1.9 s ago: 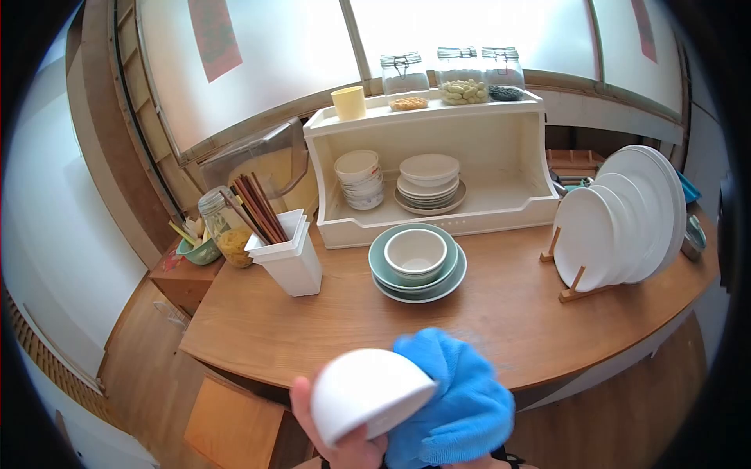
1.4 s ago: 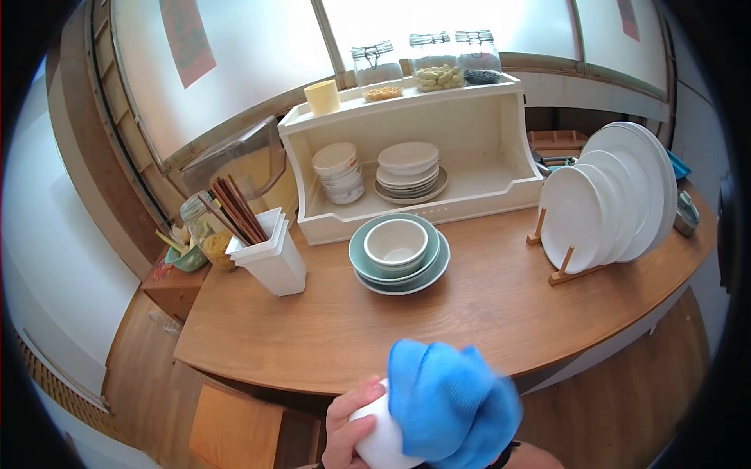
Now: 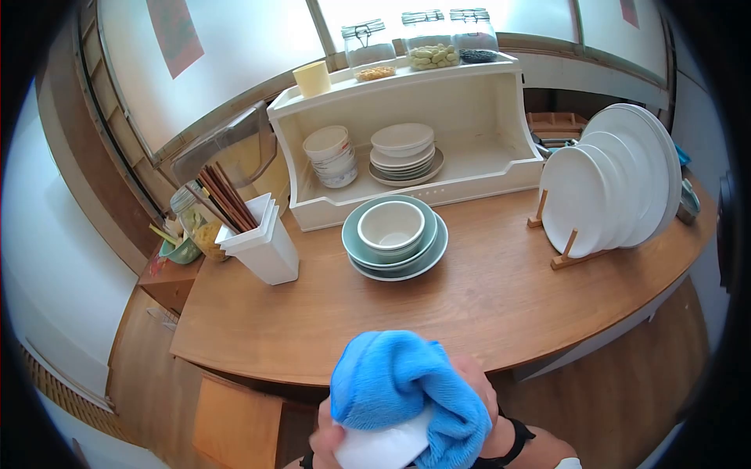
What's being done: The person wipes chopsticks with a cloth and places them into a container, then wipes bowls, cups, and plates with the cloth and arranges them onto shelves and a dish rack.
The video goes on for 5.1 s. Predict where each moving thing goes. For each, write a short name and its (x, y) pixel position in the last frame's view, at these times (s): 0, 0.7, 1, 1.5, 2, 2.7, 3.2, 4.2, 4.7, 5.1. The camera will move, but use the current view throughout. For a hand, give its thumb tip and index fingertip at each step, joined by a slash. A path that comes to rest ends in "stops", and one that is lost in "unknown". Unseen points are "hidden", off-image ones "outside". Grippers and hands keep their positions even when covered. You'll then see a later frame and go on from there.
blue cloth: (406, 387) (418, 386) (423, 432) (422, 452) (442, 350) (478, 343) (421, 370) (436, 383) (529, 331) (514, 329)
white cup with handle: (383, 441) (366, 398) (389, 408) (394, 418) (400, 409) (350, 392) (384, 427) (347, 390) (326, 320) (321, 296)
left hand: (312, 449)/(358, 380) (374, 460)/(335, 366) (393, 466)/(360, 380) outside/(370, 391) (415, 454)/(353, 398) (335, 404)/(306, 353) (404, 448)/(362, 390) (339, 394)/(331, 365) (296, 304)/(308, 295) (300, 282)/(312, 283)
right hand: (408, 405)/(406, 372) (398, 431)/(392, 401) (386, 447)/(380, 411) (389, 468)/(372, 436) (413, 397)/(412, 354) (414, 381)/(426, 338) (431, 389)/(425, 351) (392, 411)/(395, 385) (503, 373)/(509, 354) (482, 369)/(507, 324)

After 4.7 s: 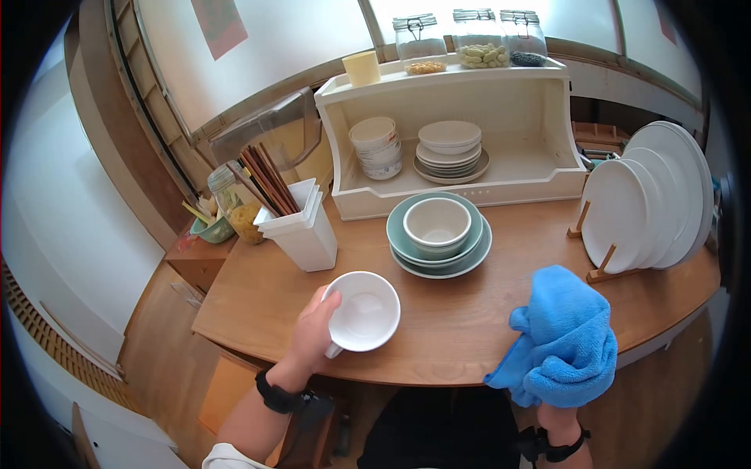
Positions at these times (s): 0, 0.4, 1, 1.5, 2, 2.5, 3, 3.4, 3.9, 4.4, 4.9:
blue cloth: (561, 342) (549, 338) (541, 348) (535, 349) (542, 339) (556, 330) (539, 362) (508, 392) (498, 424) (519, 443) (586, 384)
white cup with handle: (361, 312) (357, 288) stops
small white bowl with green stripes: (438, 224) (438, 224) (438, 224) (439, 225) (469, 237) (498, 374) (451, 384) (454, 410) (465, 401) (479, 420) (432, 377)
left hand: (334, 293)/(346, 285) (338, 271)/(349, 273) (389, 264)/(383, 234) (424, 213)/(414, 204) (441, 216)/(445, 198) (492, 399)/(489, 330) (415, 395)/(429, 340) outside/(439, 393) (475, 440)/(465, 381) outside/(477, 420) (381, 388)/(411, 337)
right hand: (531, 382)/(539, 363) (513, 376)/(542, 333) (521, 371)/(539, 343) (516, 370)/(534, 346) (514, 370)/(526, 350) (498, 366)/(510, 344) (475, 396)/(488, 369) (456, 440)/(450, 417) (451, 440)/(441, 420) (457, 460)/(451, 435) (497, 432)/(502, 392)

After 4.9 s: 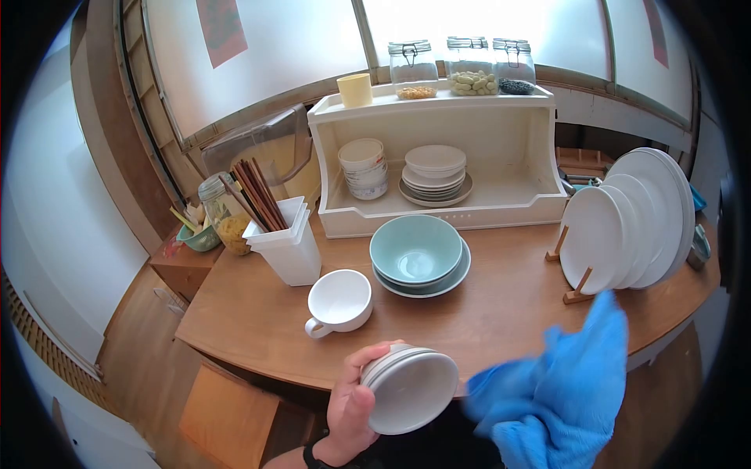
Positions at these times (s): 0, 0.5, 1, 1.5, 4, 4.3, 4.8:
blue cloth: (557, 396) (484, 380) (484, 379) (485, 380) (519, 362) (473, 360) (456, 364)
small white bowl with green stripes: (410, 388) (465, 439) (426, 430) (473, 441) (386, 388) (412, 397) (413, 409)
left hand: (362, 396)/(390, 351) outside outside/(432, 412) outside/(447, 468) (369, 397)/(361, 356) (406, 414)/(382, 365) (425, 435)/(400, 396)
right hand: (473, 440)/(477, 403) (419, 372)/(428, 343) (473, 389)/(490, 347) (426, 405)/(431, 371) (494, 395)/(518, 350) (506, 373)/(497, 333) (426, 425)/(447, 370)

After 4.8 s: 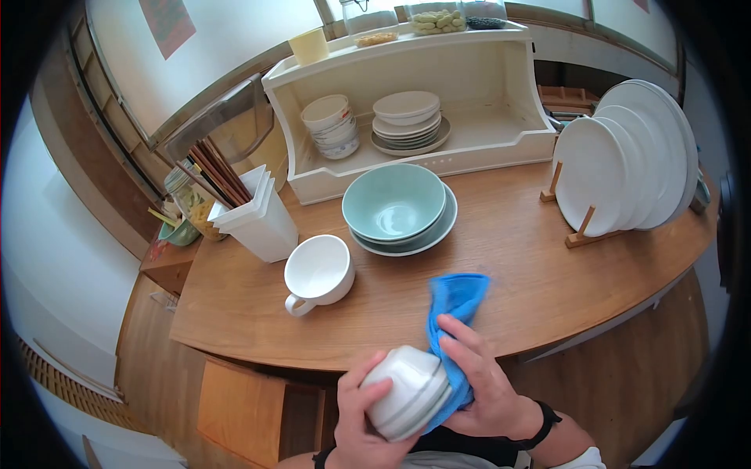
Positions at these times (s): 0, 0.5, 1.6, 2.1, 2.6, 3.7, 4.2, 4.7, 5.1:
blue cloth: (452, 332) (444, 376) (523, 359) (498, 351) (490, 354) (463, 372) (439, 353) (401, 350) (429, 364)
small white bowl with green stripes: (406, 393) (441, 423) (401, 360) (240, 318) (256, 294) stops
left hand: (426, 416)/(388, 378) (434, 462)/(412, 447) (349, 347)/(368, 323) (208, 311)/(225, 297) (230, 286)/(242, 280) (444, 399)/(446, 347) (381, 341)/(401, 310) (345, 314)/(363, 294) (356, 330)/(355, 284)
right hand: (426, 404)/(441, 341) (438, 421)/(438, 378) (567, 345)/(563, 315) (529, 348)/(533, 319) (502, 368)/(520, 325) (494, 378)/(501, 332) (513, 320)/(511, 311) (443, 429)/(484, 311) (502, 365)/(529, 298)

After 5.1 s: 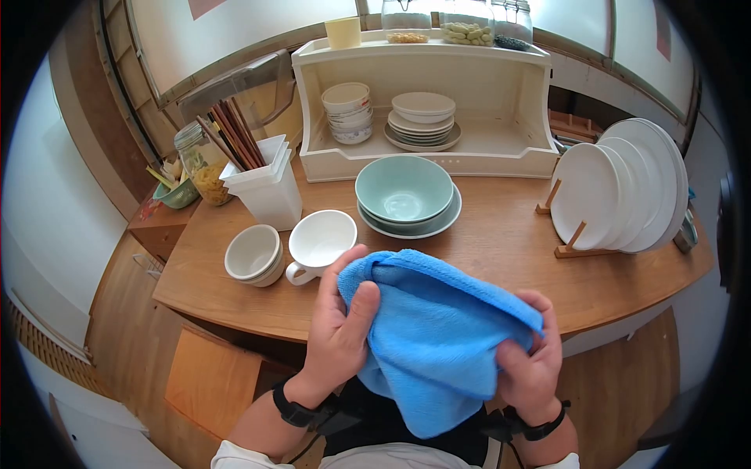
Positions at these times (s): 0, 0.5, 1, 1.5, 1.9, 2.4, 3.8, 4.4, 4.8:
blue cloth: (434, 334) (514, 328) (516, 306) (431, 330) (452, 317) (458, 385) (520, 363) (563, 362) (562, 358)
light teal bowl: (404, 190) (404, 190) (404, 190) (404, 190) (404, 190) (404, 190) (404, 190) (401, 191) (402, 169)
left hand: (373, 292)/(370, 253) (424, 409)/(455, 321) (474, 385)/(489, 331) (410, 346)/(426, 302) (402, 348)/(382, 280) (394, 457)/(393, 397) (445, 240)/(435, 200) (374, 177)/(359, 174) (367, 144)/(358, 143)
right hand: (500, 341)/(526, 285) (550, 254)/(512, 201) (547, 214)/(507, 184) (534, 321)/(525, 287) (542, 334)/(548, 295) (530, 423)/(581, 354) (510, 383)/(509, 358) (565, 392)/(544, 380) (570, 380)/(540, 367)

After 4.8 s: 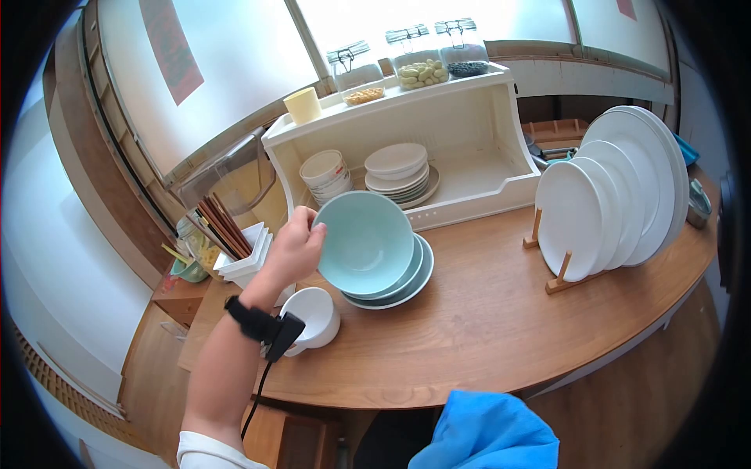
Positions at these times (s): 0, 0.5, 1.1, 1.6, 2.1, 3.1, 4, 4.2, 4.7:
blue cloth: (490, 436) (451, 364) (371, 388) (387, 392) (483, 398) (440, 396) (475, 399) (457, 388) (435, 417)
light teal bowl: (363, 244) (437, 413) (440, 445) (427, 452) (436, 456) (423, 455) (412, 447) (415, 434) (393, 416)
left hand: (325, 227)/(320, 225) (393, 445)/(386, 416) outside/(353, 458) outside/(343, 450) outside outside/(349, 452) outside/(362, 435) (362, 465)/(356, 413) (348, 462)/(338, 396)
right hand: (492, 460)/(468, 442) (456, 396)/(450, 359) (399, 435)/(385, 412) (404, 404)/(402, 386) (451, 417)/(438, 407) (445, 392)/(422, 392) (442, 416)/(441, 388) (429, 409)/(427, 383) (413, 423)/(430, 387)

